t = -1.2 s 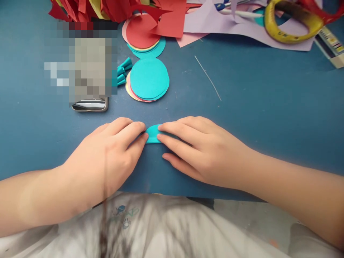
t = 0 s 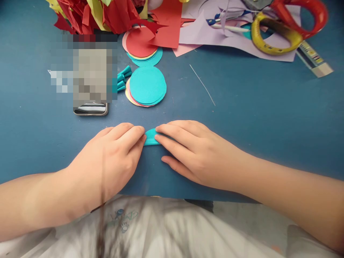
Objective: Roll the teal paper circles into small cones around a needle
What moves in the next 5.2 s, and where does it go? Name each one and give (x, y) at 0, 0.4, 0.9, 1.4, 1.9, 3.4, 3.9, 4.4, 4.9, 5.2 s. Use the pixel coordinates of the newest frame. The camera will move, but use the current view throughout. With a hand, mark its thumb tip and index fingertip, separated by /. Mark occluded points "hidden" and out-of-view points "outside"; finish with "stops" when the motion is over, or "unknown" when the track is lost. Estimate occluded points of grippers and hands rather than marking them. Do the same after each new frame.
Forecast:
left hand: (133, 148)/(138, 142) (130, 149)/(138, 142) (137, 151)/(143, 146) (140, 152)/(146, 142) (140, 152)/(146, 141) (138, 148)/(142, 143) (139, 148)/(139, 147) (144, 147)/(139, 146) (144, 134)/(144, 135) (138, 131)/(153, 131)
right hand: (164, 151)/(155, 138) (163, 150)/(156, 139) (164, 151)/(154, 140) (165, 152)/(160, 146) (173, 152)/(181, 158) (171, 144)/(158, 146) (169, 146)/(169, 152) (167, 146)/(164, 149) (170, 139)/(159, 141) (166, 142)/(160, 142)

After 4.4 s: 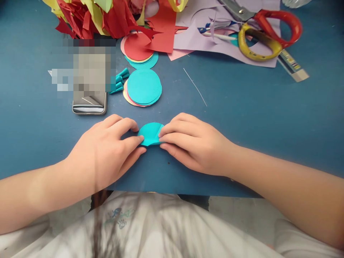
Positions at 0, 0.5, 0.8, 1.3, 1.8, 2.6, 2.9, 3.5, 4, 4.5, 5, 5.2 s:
teal paper circle: (152, 134) (152, 132) (152, 132) (152, 131) (154, 131) (154, 131) (154, 131) (155, 130) (157, 134) (152, 142) stops
left hand: (141, 145)/(137, 145) (141, 133)/(141, 134) (135, 130)/(150, 130) (132, 128)/(151, 130) (140, 126)/(147, 131) (139, 131)/(147, 133) (139, 131)/(147, 133) (140, 136)/(147, 122) (155, 137)/(156, 120) (154, 143)/(161, 106) (160, 141)/(157, 146) (157, 141)/(155, 146)
right hand: (163, 144)/(160, 146) (166, 137)/(155, 140) (162, 141)/(156, 140) (163, 141)/(153, 135) (159, 146)/(149, 136) (158, 146)/(143, 135) (159, 144)/(143, 135) (159, 138)/(146, 130) (159, 142)/(155, 135) (159, 139)/(165, 143) (160, 142)/(166, 139) (156, 145)/(165, 139)

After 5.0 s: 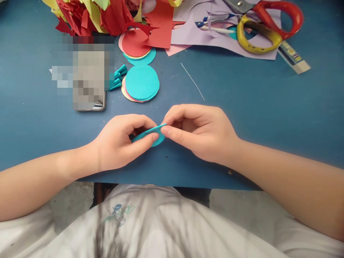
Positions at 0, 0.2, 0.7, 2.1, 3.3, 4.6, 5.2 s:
teal paper circle: (151, 134) (150, 135) (152, 136) (156, 116) (159, 115) (156, 119) (154, 119)
left hand: (157, 135)/(154, 140) (154, 135)/(153, 140) (157, 137)/(154, 143) (167, 118)/(149, 104) (170, 115)/(147, 117) (151, 123)/(146, 129) (150, 131)/(153, 124)
right hand: (156, 135)/(163, 132) (152, 138)/(162, 133) (163, 129)/(166, 137) (161, 126)/(170, 126) (160, 132)/(173, 129) unknown

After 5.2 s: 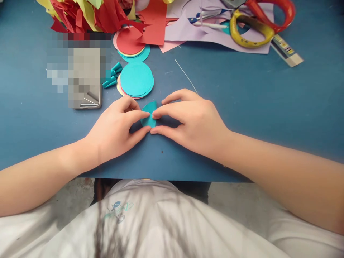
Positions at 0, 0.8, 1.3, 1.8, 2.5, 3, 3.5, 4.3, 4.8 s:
teal paper circle: (149, 115) (150, 117) (152, 117) (152, 113) (151, 111) (148, 124) (148, 128) (146, 118) (150, 120)
left hand: (146, 127)/(149, 121) (149, 130)/(149, 101) (146, 127)/(147, 119) (145, 125)/(152, 112) (150, 122)/(147, 109) (144, 129)/(148, 124) (138, 139)/(142, 130) (137, 121)/(142, 119) (139, 130)/(147, 128)
right hand: (149, 126)/(152, 118) (157, 114)/(158, 107) (150, 130)/(157, 110) (158, 120)/(158, 108) (160, 115)/(159, 116) (166, 118)/(163, 126) (164, 124)/(160, 132) (157, 121)/(153, 121) (158, 123)/(156, 122)

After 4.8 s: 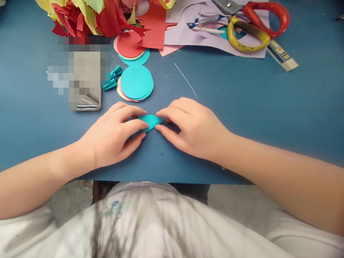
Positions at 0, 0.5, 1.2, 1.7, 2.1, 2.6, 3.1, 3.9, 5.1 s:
teal paper circle: (150, 122) (151, 134) (155, 133) (155, 135) (154, 136) (154, 136) (153, 136) (148, 133) (146, 133)
left hand: (139, 132)/(147, 130) (150, 132)/(146, 120) (158, 134)/(151, 124) (157, 131)/(153, 126) (159, 130)/(153, 126) (154, 130)/(154, 125) (155, 130)/(155, 127) (147, 127)/(148, 126) (142, 126)/(144, 127)
right hand: (158, 125)/(156, 124) (153, 130)/(158, 114) (151, 131)/(165, 102) (154, 124)/(168, 103) (153, 129)/(170, 105) (157, 125)/(170, 107) (154, 131)/(168, 109) (163, 118)/(155, 112) (156, 119)/(152, 125)

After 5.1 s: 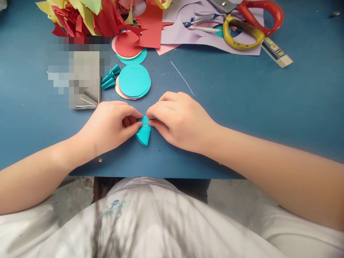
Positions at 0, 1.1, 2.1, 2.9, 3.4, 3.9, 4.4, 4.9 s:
teal paper circle: (144, 130) (144, 131) (151, 130) (154, 115) (149, 98) (142, 109) (147, 118) (147, 121)
left hand: (140, 124)/(142, 125) (140, 124)/(142, 123) (150, 144)/(147, 123) (147, 131)/(156, 113) (147, 127)/(156, 106) (147, 118)/(132, 118) (147, 125)/(140, 120) (148, 121)/(134, 114)
right hand: (153, 116)/(150, 123) (147, 146)/(151, 130) (153, 130)/(149, 125) (152, 125)/(155, 122) (157, 121)/(151, 118) (165, 115)/(148, 114) (155, 126)/(147, 127) (158, 127)/(148, 129)

